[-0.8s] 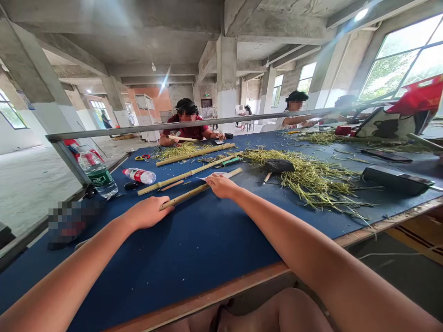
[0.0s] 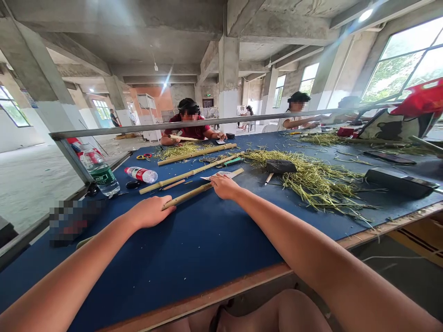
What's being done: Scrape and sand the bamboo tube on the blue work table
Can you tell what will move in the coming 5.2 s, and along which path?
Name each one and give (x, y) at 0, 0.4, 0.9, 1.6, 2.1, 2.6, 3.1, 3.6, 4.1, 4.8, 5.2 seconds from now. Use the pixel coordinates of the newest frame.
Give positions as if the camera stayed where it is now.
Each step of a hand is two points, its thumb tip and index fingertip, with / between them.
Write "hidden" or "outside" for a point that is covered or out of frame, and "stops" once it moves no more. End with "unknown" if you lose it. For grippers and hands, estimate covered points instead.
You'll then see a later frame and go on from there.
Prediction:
sheet of sandpaper: (219, 176) (224, 173) (209, 180) (216, 177) (224, 174) (210, 180) (222, 175) (215, 178) (213, 178) (209, 180) (227, 174)
right hand: (212, 183)/(208, 181) (216, 179)/(212, 176) (202, 186)/(198, 183) (208, 184)/(206, 180) (216, 179)/(213, 177) (202, 187)/(199, 183) (214, 181)/(211, 179) (206, 185)/(203, 182) (205, 186)/(201, 182) (201, 187)/(197, 184) (217, 179)/(214, 178)

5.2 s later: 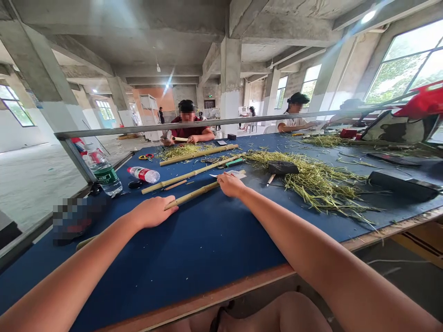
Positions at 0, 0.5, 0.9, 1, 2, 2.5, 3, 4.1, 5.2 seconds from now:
sheet of sandpaper: (228, 174) (219, 176) (220, 177) (220, 177) (220, 177) (227, 173) (210, 180) (225, 174) (231, 172)
right hand: (219, 179)/(216, 179) (212, 183)/(207, 184) (210, 185)/(208, 181) (210, 184)/(208, 181) (209, 186)/(208, 181) (218, 178)/(215, 179) (201, 187)/(197, 185) (218, 181)/(214, 179) (222, 176)/(218, 177)

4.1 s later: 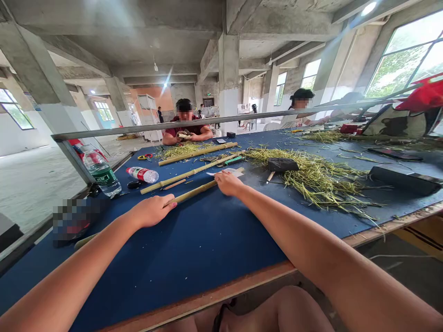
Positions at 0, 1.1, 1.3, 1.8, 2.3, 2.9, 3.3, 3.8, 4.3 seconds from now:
sheet of sandpaper: (225, 172) (231, 170) (225, 172) (209, 179) (206, 181) (220, 174) (216, 174) (206, 181) (221, 173)
right hand: (218, 179)/(214, 178) (222, 175)/(218, 176) (217, 178)/(214, 176) (207, 182)/(204, 184) (201, 188)/(197, 185) (214, 180)/(210, 179) (210, 179)/(206, 180) (199, 189)/(195, 187) (216, 179)/(213, 181)

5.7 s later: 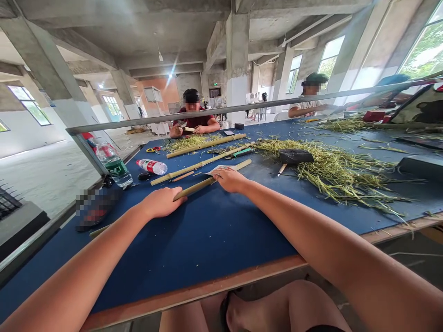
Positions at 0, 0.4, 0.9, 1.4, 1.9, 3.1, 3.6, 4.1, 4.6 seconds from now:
sheet of sandpaper: (218, 171) (219, 170) (218, 172) (218, 172) (233, 164) (227, 167) (216, 172) stops
right hand: (214, 176)/(209, 176) (215, 176)/(211, 177) (211, 180)/(210, 176) (213, 178)/(209, 177) (226, 170)/(221, 171) (222, 173)/(217, 173) (209, 180)/(205, 177) (211, 179)/(207, 178) (210, 185)/(207, 177)

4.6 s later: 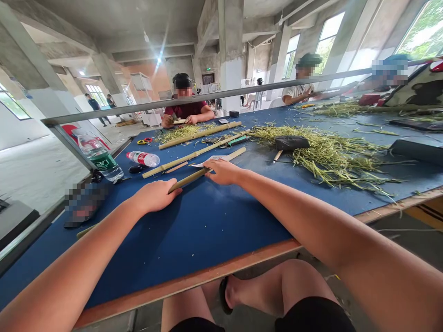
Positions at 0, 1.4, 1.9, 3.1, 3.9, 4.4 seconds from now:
sheet of sandpaper: (211, 162) (230, 153) (223, 155) (209, 161) (226, 153) (210, 161)
right hand: (205, 175)/(202, 167) (222, 159)/(217, 160) (218, 163)/(212, 161) (205, 168)/(199, 166) (222, 161)/(216, 161) (206, 167)/(201, 165)

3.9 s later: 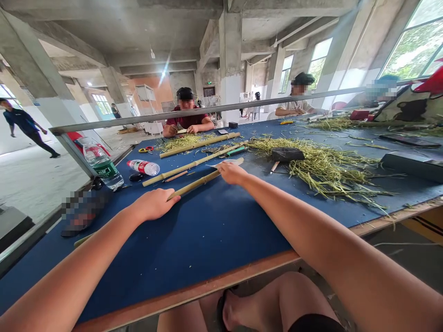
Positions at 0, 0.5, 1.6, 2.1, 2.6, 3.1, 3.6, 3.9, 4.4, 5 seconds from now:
sheet of sandpaper: (224, 163) (209, 171) (221, 165) (224, 164) (214, 170) (220, 165) (215, 168) stops
right hand: (220, 170)/(215, 170) (205, 176)/(200, 175) (215, 172)/(211, 171) (218, 170)/(214, 170) (207, 177)/(205, 175) (215, 171)/(211, 171) (209, 176)/(206, 174) stops

